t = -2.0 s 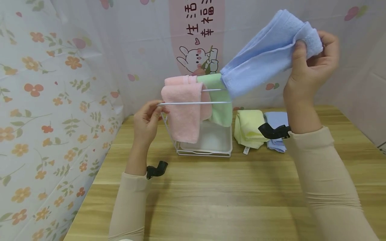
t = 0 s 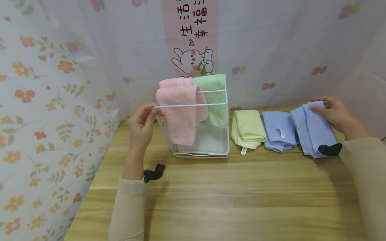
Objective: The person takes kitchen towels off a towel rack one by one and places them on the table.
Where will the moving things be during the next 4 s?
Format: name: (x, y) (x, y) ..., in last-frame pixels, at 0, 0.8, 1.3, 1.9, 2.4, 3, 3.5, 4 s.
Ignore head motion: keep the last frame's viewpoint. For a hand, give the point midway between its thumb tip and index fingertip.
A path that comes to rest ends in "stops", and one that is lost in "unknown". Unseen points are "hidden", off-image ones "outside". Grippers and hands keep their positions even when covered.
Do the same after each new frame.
blue towel: (314, 129) (314, 133) (314, 136) (308, 136) (313, 136) stops
right hand: (312, 104) (317, 114) (316, 121) (312, 119) (310, 113) (288, 97) (248, 86) (212, 86)

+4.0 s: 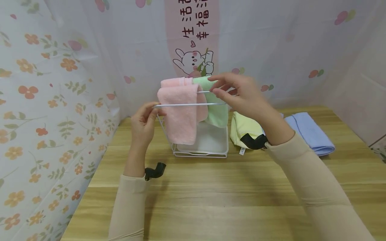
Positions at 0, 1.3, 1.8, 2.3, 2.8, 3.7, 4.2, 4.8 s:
plain pink towel: (181, 112) (182, 113) (183, 114) (191, 106) (208, 100) (214, 74) (238, 51) (264, 51)
right hand: (214, 86) (184, 94) (183, 95) (191, 87) (209, 82) (230, 57) (259, 42) (291, 43)

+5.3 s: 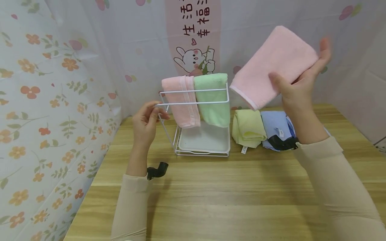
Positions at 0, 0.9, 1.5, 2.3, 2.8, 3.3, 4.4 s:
plain pink towel: (273, 67) (268, 122) (260, 149) (257, 162) stops
right hand: (298, 55) (282, 106) (265, 132) (258, 146) (263, 149) (272, 128) (235, 77)

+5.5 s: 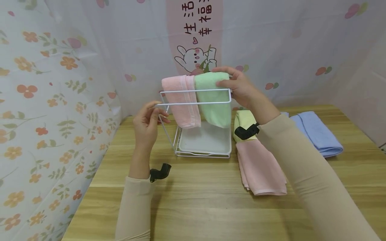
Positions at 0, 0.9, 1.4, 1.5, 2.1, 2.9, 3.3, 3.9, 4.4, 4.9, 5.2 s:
green towel: (213, 99) (214, 88) (218, 77) (221, 74) (232, 63) (255, 55) (268, 58) (278, 77) (286, 99) (292, 124) (294, 134)
right hand: (216, 76) (224, 67) (230, 61) (234, 59) (248, 54) (275, 50) (289, 53) (298, 70) (306, 91) (310, 110) (311, 119)

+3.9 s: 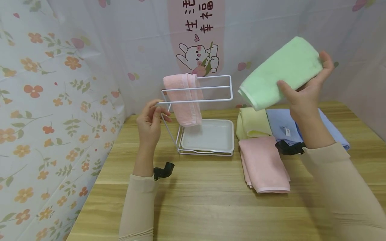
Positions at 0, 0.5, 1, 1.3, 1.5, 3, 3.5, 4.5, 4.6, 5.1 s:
green towel: (281, 74) (289, 96) (295, 121) (296, 132) (300, 140) (306, 167) (306, 168) stops
right hand: (301, 66) (310, 87) (315, 107) (316, 116) (317, 123) (310, 146) (306, 151) (310, 146) (310, 142) (285, 112)

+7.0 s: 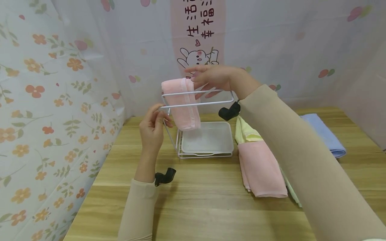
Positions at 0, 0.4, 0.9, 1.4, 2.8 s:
pink towel with white trim: (182, 103) (182, 104) (185, 99) (186, 94) (222, 63)
right hand: (189, 78) (183, 83) (186, 82) (187, 73) (245, 38)

